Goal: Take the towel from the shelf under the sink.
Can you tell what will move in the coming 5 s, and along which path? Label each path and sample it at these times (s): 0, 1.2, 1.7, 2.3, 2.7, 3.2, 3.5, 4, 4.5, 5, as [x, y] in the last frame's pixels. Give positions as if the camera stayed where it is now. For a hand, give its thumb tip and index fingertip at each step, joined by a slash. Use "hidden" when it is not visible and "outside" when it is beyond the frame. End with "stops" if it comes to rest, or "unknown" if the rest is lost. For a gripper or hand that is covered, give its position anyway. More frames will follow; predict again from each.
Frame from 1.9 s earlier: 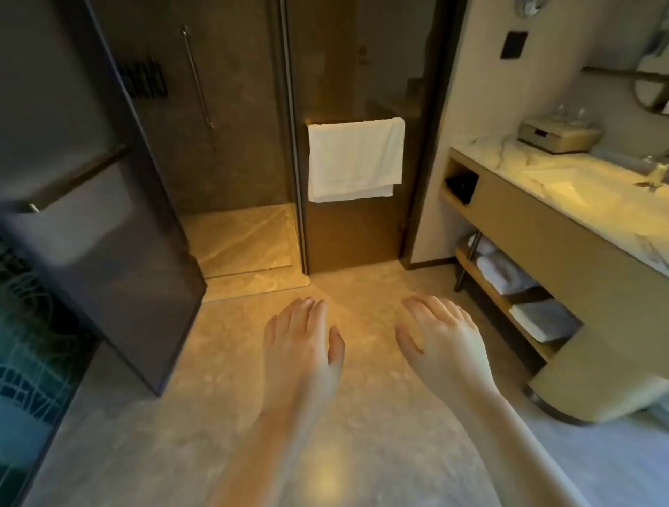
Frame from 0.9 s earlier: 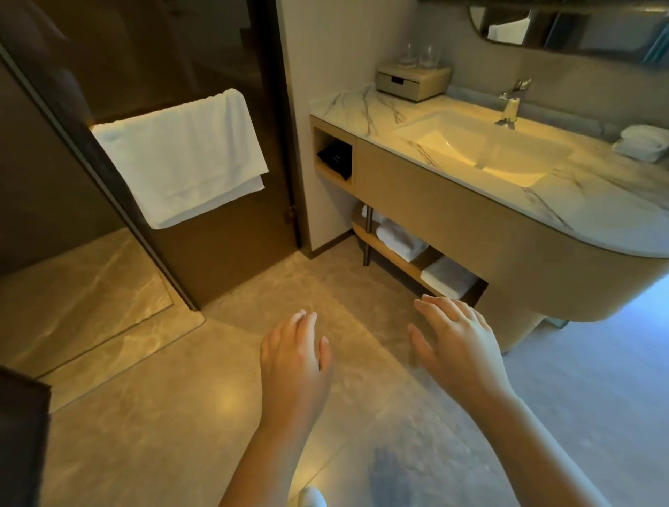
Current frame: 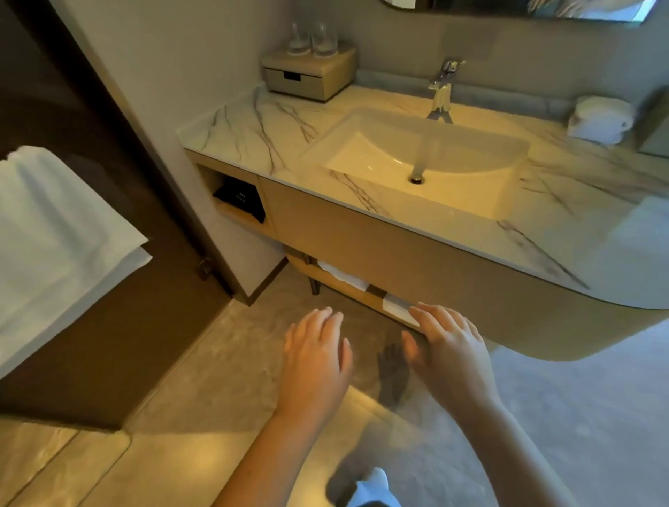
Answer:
white towel: [399, 308] [399, 308] [399, 308] [399, 308] [407, 296] [407, 297] [405, 301] [407, 301] [401, 303] [377, 302]
left hand: [345, 336]/[340, 308] [362, 314]/[364, 304] [374, 315]/[376, 306] [374, 316]/[376, 307] [372, 315]/[374, 306] [372, 315]/[374, 306] [372, 315]/[374, 306] [371, 313]/[375, 305] [372, 312]/[375, 305] [345, 304]/[345, 300]
right hand: [408, 341]/[414, 318] [384, 329]/[392, 317] [394, 327]/[401, 317] [391, 320]/[402, 310] [392, 317]/[403, 306] [392, 318]/[401, 310] [394, 321]/[400, 314] [395, 326]/[401, 314] [391, 322]/[396, 314] [378, 326]/[379, 314]

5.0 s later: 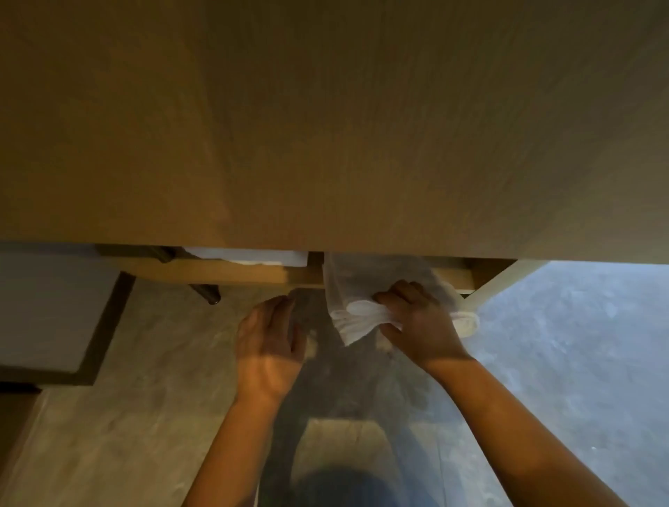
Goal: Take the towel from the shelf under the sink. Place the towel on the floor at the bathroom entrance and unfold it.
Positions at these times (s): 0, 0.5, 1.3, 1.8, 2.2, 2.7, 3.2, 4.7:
left hand: [296, 322]/[289, 308] outside unknown
right hand: [386, 333]/[380, 306] [200, 428]/[214, 363] unknown

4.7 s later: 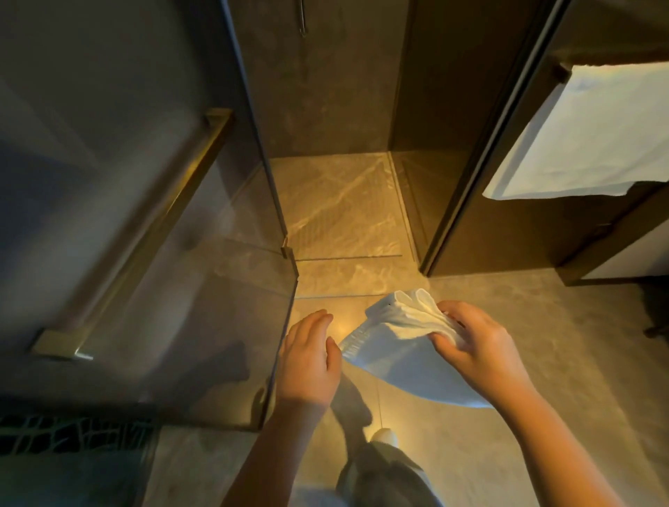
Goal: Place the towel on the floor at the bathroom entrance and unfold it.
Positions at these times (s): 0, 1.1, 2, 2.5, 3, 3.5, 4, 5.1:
white towel: [408, 351] [368, 299] [361, 321] [360, 328] [360, 329] [336, 328] [323, 329] [326, 327]
left hand: [326, 341]/[329, 319] [334, 296]/[334, 286] [338, 328]/[335, 320] [348, 337]/[345, 324] [351, 342]/[350, 328] [328, 340]/[325, 328] [314, 342]/[309, 329] [329, 326]/[326, 317]
right hand: [431, 332]/[429, 307] [377, 293]/[377, 288] [358, 346]/[357, 335] [360, 346]/[365, 340] [368, 345]/[375, 327] [345, 343]/[348, 325] [332, 344]/[335, 326] [329, 326]/[331, 319]

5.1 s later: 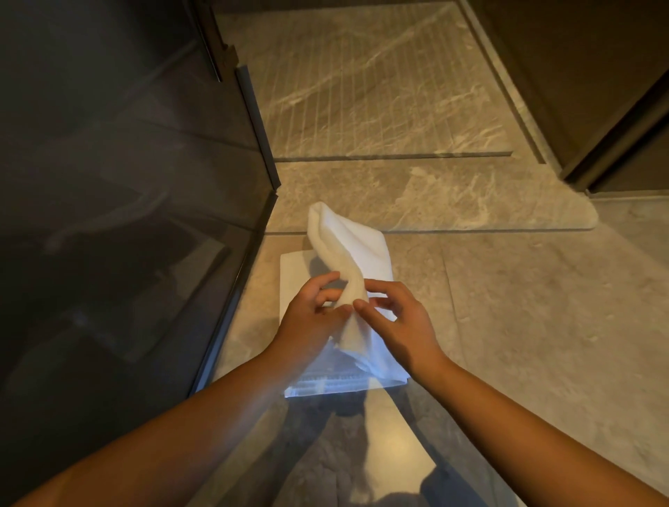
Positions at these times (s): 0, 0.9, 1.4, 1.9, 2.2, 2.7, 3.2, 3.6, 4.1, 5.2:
white towel: [345, 303] [402, 302] [391, 310] [399, 329] [407, 364] [407, 369] [408, 370] [413, 374] [416, 376] [419, 398]
left hand: [354, 300]/[344, 271] [406, 318]/[414, 310] [376, 358]/[374, 318] [375, 387]/[378, 344] [377, 427]/[384, 380] [370, 426]/[379, 384] [382, 431]/[383, 378] [387, 448]/[383, 377] [365, 395]/[364, 376] [351, 379]/[348, 384]
right hand: [355, 300]/[360, 280] [501, 318]/[498, 299] [502, 341]/[512, 321] [518, 388]/[523, 363] [532, 423]/[537, 397] [529, 414]/[542, 391] [521, 392]/[529, 366] [532, 352]/[541, 338] [548, 348]/[549, 331] [551, 339]/[540, 320]

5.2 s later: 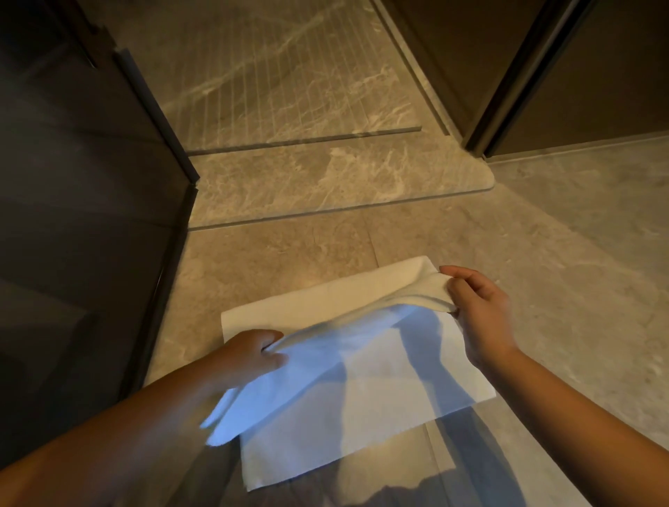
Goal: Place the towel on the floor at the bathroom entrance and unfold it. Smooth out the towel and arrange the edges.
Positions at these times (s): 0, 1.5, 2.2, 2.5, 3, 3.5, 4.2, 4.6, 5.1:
white towel: [347, 358] [338, 312] [338, 347] [338, 343] [335, 338] [324, 334] [323, 338] [323, 341] [315, 340]
left hand: [286, 355]/[283, 360] [305, 332]/[308, 288] [295, 390]/[304, 324] [294, 373]/[293, 309] [288, 400]/[292, 311] [279, 393]/[282, 305] [242, 344]/[233, 324] [220, 344]/[209, 331] [260, 327]/[257, 313]
right hand: [450, 284]/[438, 269] [384, 327]/[385, 286] [394, 374]/[391, 331] [389, 353]/[382, 300] [386, 375]/[381, 298] [375, 364]/[366, 290] [342, 341]/[334, 303] [314, 353]/[308, 323] [284, 323]/[280, 309]

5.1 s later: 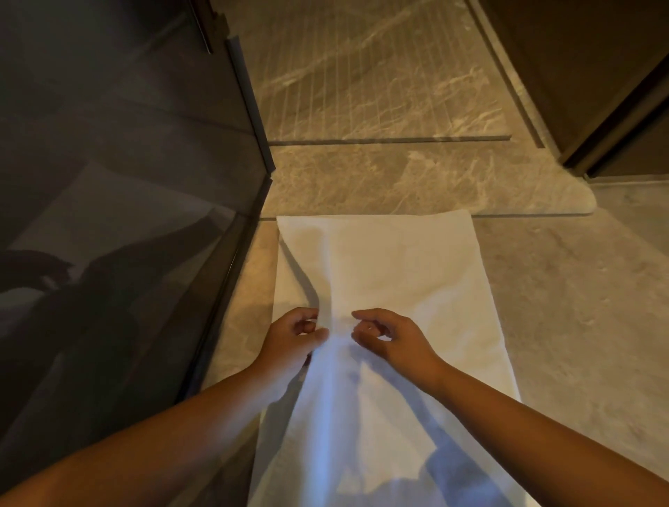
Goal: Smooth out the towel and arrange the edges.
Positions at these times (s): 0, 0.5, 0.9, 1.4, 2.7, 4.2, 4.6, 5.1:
white towel: [385, 355] [387, 357] [388, 357] [391, 356] [415, 356] [412, 357] [407, 357] [425, 351]
left hand: [328, 331]/[328, 317] [350, 329]/[370, 311] [362, 333]/[380, 316] [360, 356]/[353, 319] [375, 379]/[367, 313] [311, 389]/[312, 322] [338, 374]/[330, 313] [363, 384]/[371, 308]
right hand: [354, 332]/[351, 317] [361, 329]/[366, 313] [393, 337]/[382, 320] [479, 331]/[465, 315] [481, 374]/[507, 327] [454, 366]/[469, 313] [461, 376]/[469, 333] [504, 387]/[507, 335]

